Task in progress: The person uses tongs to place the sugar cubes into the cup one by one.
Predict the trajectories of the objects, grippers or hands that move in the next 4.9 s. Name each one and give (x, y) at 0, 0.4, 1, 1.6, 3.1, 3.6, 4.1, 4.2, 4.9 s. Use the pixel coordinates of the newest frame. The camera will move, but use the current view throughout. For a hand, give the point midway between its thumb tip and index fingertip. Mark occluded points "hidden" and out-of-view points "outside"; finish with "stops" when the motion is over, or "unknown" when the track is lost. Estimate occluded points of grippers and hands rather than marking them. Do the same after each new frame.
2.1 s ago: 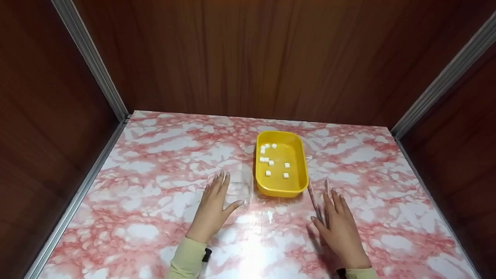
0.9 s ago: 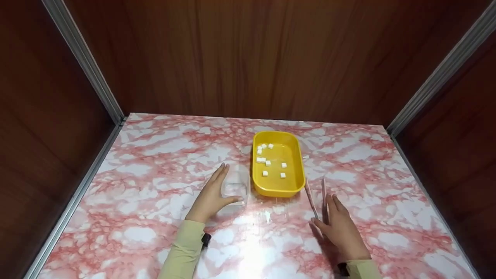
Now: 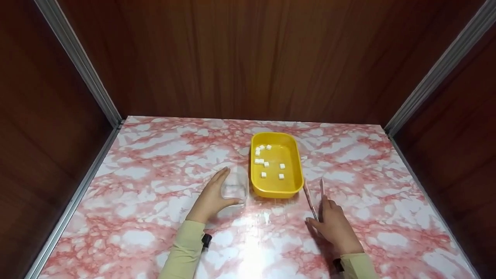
pink plastic tongs: (316, 201) (318, 201) (318, 199) (320, 198) (331, 182) (324, 181) (317, 179) (317, 178) (299, 170)
right hand: (319, 204) (322, 202) (328, 202) (327, 205) (339, 191) (331, 184) (325, 184) (324, 183) (309, 175)

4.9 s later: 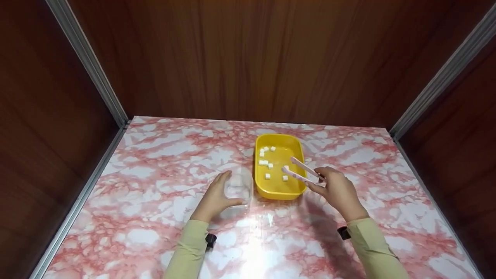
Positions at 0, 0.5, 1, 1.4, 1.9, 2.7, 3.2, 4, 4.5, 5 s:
pink plastic tongs: (304, 172) (295, 171) (287, 171) (284, 173) (283, 176) (281, 177) (281, 178) (283, 176) (286, 171) (277, 169)
white sugar cube: (267, 176) (267, 176) (267, 176) (267, 176) (267, 176) (267, 176) (268, 175) (270, 173) (272, 168) (261, 166)
right hand: (313, 177) (304, 175) (296, 176) (292, 175) (292, 177) (289, 180) (289, 178) (292, 179) (294, 174) (286, 172)

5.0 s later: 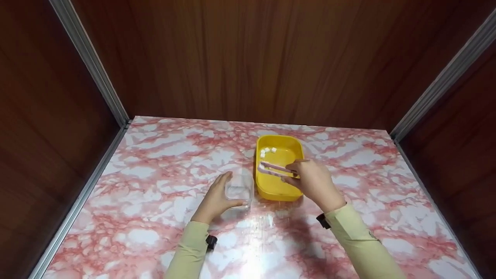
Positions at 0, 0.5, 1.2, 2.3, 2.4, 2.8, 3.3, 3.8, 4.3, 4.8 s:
pink plastic tongs: (278, 170) (264, 177) (252, 185) (247, 188) (247, 188) (247, 187) (249, 185) (259, 177) (276, 170) (290, 170)
white sugar cube: (262, 167) (248, 174) (239, 184) hidden hidden hidden hidden hidden (248, 191) (248, 191)
right hand: (288, 173) (274, 180) (263, 188) (261, 188) (261, 188) (261, 188) (261, 188) (269, 180) (286, 172) (299, 175)

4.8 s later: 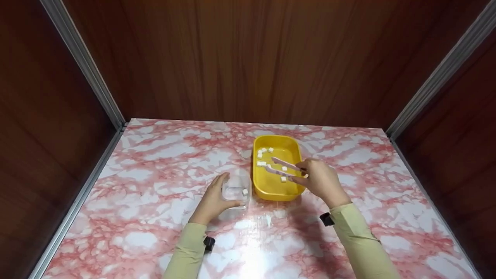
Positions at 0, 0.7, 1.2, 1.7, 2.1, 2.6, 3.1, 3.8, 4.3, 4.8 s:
pink plastic tongs: (287, 170) (295, 175) (295, 178) (292, 179) (292, 180) (291, 181) (293, 182) (294, 182) (296, 180) (293, 177)
right hand: (296, 174) (305, 179) (305, 183) (301, 183) (302, 184) (301, 185) (302, 185) (303, 186) (305, 183) (303, 180)

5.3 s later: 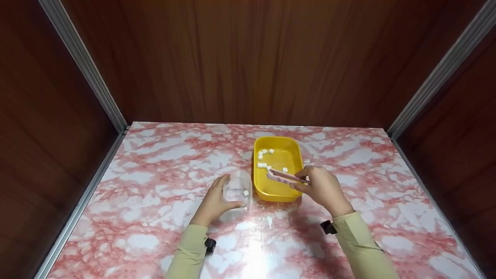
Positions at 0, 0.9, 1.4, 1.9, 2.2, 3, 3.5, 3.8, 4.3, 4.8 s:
pink plastic tongs: (286, 177) (266, 183) (256, 189) (250, 191) (250, 191) (249, 192) (250, 192) (252, 191) (262, 184) (272, 174)
white sugar cube: (270, 173) (249, 178) (240, 185) (235, 189) (235, 190) hidden hidden hidden (235, 195) (235, 195)
right hand: (297, 180) (277, 185) (266, 190) (261, 193) (261, 194) (260, 195) (261, 195) (263, 193) (272, 187) (282, 177)

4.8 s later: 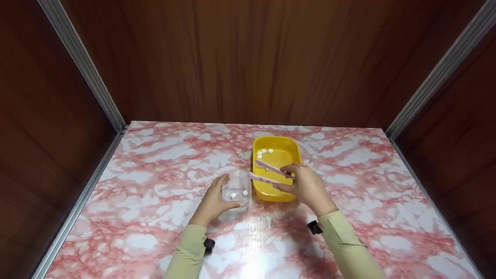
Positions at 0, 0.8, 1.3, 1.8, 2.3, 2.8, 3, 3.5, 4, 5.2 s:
pink plastic tongs: (271, 174) (288, 164) (286, 162) (282, 162) (281, 165) (280, 167) (280, 169) (280, 170) (280, 170) (284, 169)
right hand: (281, 177) (297, 166) (295, 164) (291, 163) (290, 167) (290, 169) stops

